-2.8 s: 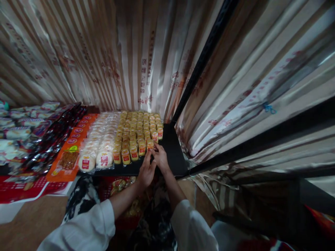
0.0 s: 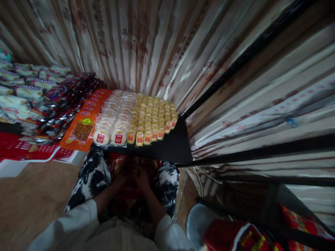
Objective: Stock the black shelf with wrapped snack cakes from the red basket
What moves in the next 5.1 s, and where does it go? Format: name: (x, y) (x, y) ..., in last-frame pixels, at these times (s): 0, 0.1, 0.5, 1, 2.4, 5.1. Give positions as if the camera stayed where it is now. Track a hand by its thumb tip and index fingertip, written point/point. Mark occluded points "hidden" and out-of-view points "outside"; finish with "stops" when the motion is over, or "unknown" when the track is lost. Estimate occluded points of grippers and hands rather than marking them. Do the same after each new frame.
yellow wrapped snack cake: hidden (137, 171) (147, 166) (163, 157) (169, 130) (169, 130)
right hand: (137, 174)/(134, 166) (138, 174)/(136, 165) (150, 167)/(150, 159) (166, 162)/(171, 151) (170, 133)/(169, 129) (136, 164)/(133, 164)

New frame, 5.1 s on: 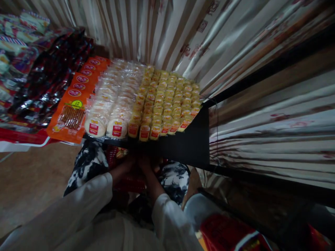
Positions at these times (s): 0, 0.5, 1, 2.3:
yellow wrapped snack cake: hidden hidden (136, 166) (188, 139)
right hand: (140, 155)/(136, 154) (142, 161)/(139, 153) (142, 175)/(139, 164) (191, 152)/(196, 142)

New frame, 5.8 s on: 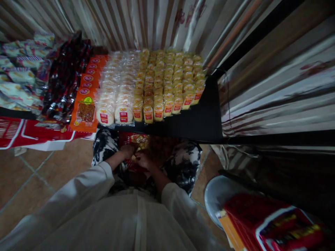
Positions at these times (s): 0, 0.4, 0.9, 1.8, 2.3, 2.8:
yellow wrapped snack cake: (135, 156) (137, 151) (150, 153) (183, 148) (193, 137) (206, 122)
left hand: (133, 156)/(136, 153) (133, 151)/(135, 152) (145, 158)/(145, 157) (169, 157)/(179, 151) (186, 136)/(198, 134) (203, 122)/(216, 117)
right hand: (135, 161)/(133, 159) (140, 154)/(139, 152) (157, 153)/(157, 147) (213, 153)/(197, 145) (202, 145)/(201, 130) (211, 126)/(210, 117)

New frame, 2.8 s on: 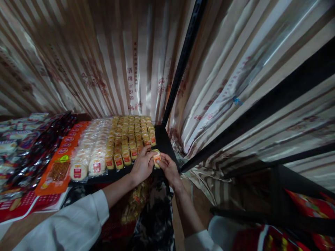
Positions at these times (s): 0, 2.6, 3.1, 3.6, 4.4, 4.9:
yellow wrapped snack cake: (157, 158) (154, 143) stops
yellow wrapped snack cake: hidden hidden hidden hidden (131, 185) (149, 160)
left hand: (151, 158)/(158, 154) (111, 200)/(110, 203) unknown
right hand: (157, 160)/(158, 154) (113, 212)/(108, 213) unknown

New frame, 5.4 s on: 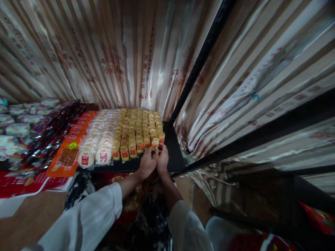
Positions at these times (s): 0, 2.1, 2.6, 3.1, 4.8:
yellow wrapped snack cake: hidden hidden (117, 191) (122, 187) (166, 115)
right hand: (157, 148)/(158, 143) (114, 194)/(112, 192) (120, 188)/(118, 187) (122, 190)/(122, 183) (167, 117)/(167, 115)

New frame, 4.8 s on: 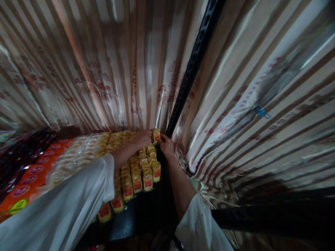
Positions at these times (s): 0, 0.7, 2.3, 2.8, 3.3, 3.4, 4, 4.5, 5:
yellow wrapped snack cake: hidden hidden hidden outside outside outside outside (159, 160) (160, 141)
left hand: (149, 138)/(154, 136) (147, 140)/(152, 138) outside/(97, 246) outside outside outside outside/(122, 227) (155, 157)/(160, 149) (158, 137)/(163, 133)

